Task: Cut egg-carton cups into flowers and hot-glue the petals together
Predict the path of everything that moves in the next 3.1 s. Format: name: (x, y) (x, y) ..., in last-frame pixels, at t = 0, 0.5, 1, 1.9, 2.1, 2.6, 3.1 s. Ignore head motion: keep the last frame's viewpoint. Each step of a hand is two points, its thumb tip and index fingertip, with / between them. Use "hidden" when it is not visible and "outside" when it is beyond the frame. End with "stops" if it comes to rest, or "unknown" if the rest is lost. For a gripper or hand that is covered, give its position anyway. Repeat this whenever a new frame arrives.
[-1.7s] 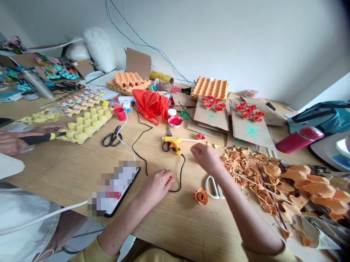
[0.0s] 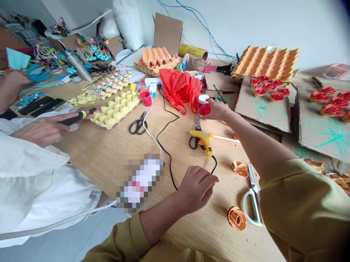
small bowl of red paint: hidden (234, 115) (280, 171) (232, 194) (230, 192) (233, 193) (233, 193)
orange egg-carton rose: (237, 218) (237, 218) (237, 218) (212, 211) stops
white-handled scissors: (253, 198) (253, 198) (253, 198) (253, 198) (253, 198) (259, 195) (267, 201)
left hand: (212, 184)/(218, 183) (214, 184)/(219, 182) (242, 242)/(242, 200) (210, 216)/(216, 202) (210, 216)/(217, 199) (210, 217)/(217, 197) (210, 213)/(216, 196)

